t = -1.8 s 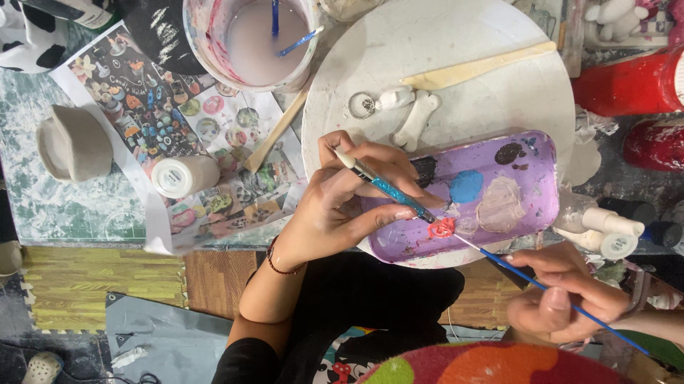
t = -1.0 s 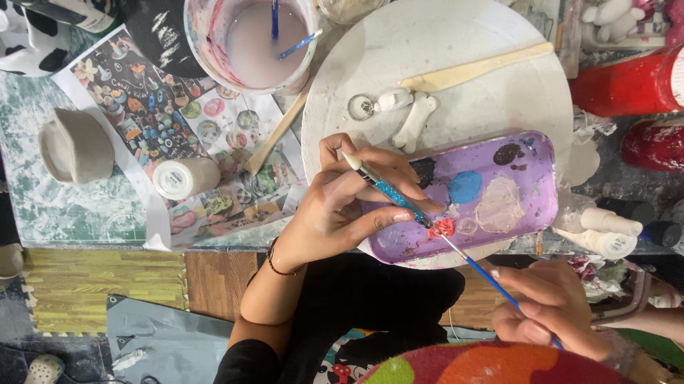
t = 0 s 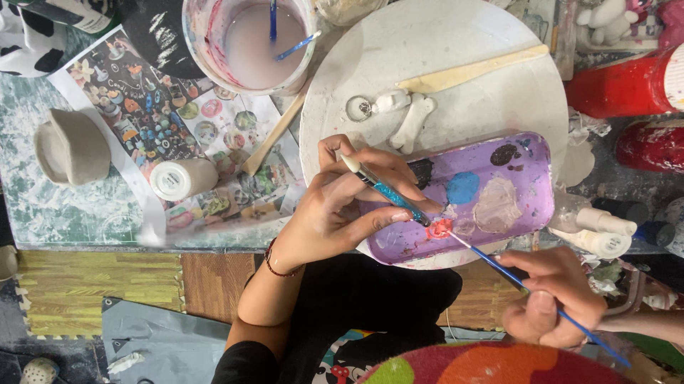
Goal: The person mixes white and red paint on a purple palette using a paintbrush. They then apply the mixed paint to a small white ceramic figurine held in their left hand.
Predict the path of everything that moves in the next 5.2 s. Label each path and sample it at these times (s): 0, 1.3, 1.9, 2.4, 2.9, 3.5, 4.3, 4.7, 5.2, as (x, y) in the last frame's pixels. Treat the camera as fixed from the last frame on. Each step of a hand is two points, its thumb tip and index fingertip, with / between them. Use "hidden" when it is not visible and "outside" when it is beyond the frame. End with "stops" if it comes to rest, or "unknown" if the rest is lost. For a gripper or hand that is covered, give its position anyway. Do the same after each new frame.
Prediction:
thin blue paintbrush: (534, 295) (509, 297) (519, 298) (515, 296) (499, 286) (499, 288) (538, 301) (519, 301) (520, 300)
right hand: (533, 284)/(537, 275) (503, 304)/(520, 296) (522, 294)/(527, 283) (503, 335)/(523, 304) (496, 288)/(502, 276) (493, 288)/(498, 282) (521, 299)/(539, 284) (503, 339)/(523, 307) (504, 328)/(529, 298)

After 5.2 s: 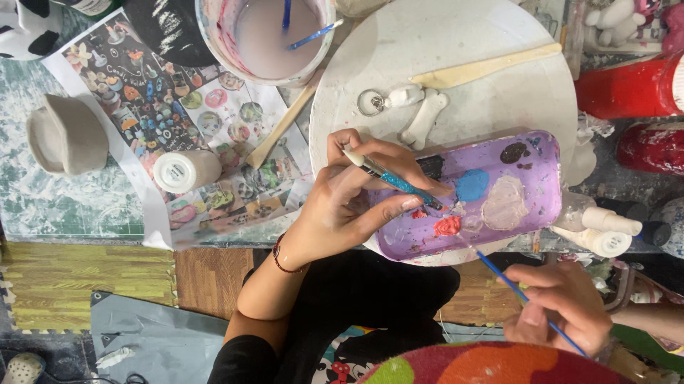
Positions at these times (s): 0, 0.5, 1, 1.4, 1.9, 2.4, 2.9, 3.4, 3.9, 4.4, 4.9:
thin blue paintbrush: (520, 294) (517, 294) (520, 290) (509, 290) (516, 288) (553, 294) (552, 296) (548, 296) (525, 285) (509, 283) (520, 284)
right hand: (504, 322)/(530, 292) (500, 331)/(521, 300) (502, 326)/(528, 299) (500, 324)/(525, 292) (494, 330)/(523, 298) (532, 294)/(523, 295) (539, 321)/(549, 274) (523, 331)/(539, 290) (524, 284)/(535, 268) (500, 282)/(506, 269) (516, 277)/(520, 261)

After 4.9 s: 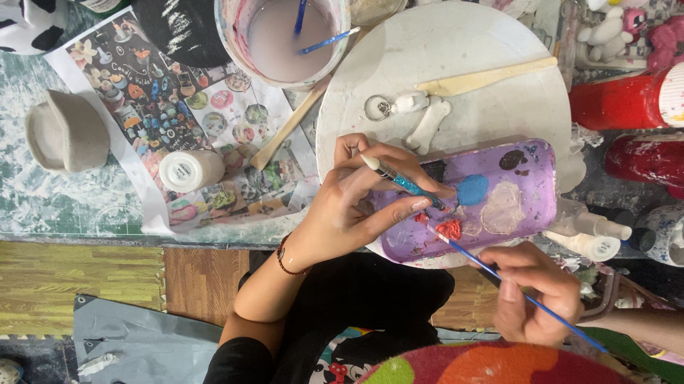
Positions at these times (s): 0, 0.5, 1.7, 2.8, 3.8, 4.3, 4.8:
thin blue paintbrush: (516, 289) (515, 295) (503, 295) (525, 303) (516, 304) (534, 307) (519, 291)
teal glitter-handled brush: (404, 182) (402, 182) (401, 183) (403, 183) (404, 183) (399, 193) (387, 173)
left hand: (425, 212)/(422, 194) (426, 210)/(427, 187) (426, 210)/(427, 188) (427, 208)/(430, 186) (426, 212)/(432, 190) (423, 216)/(427, 197) (412, 198)/(414, 174)
right hand: (511, 283)/(516, 267) (507, 313)/(522, 294) (513, 291)/(518, 287) (493, 308)/(505, 293) (519, 294)/(523, 291) (518, 304)/(534, 287) (500, 286)/(522, 276)

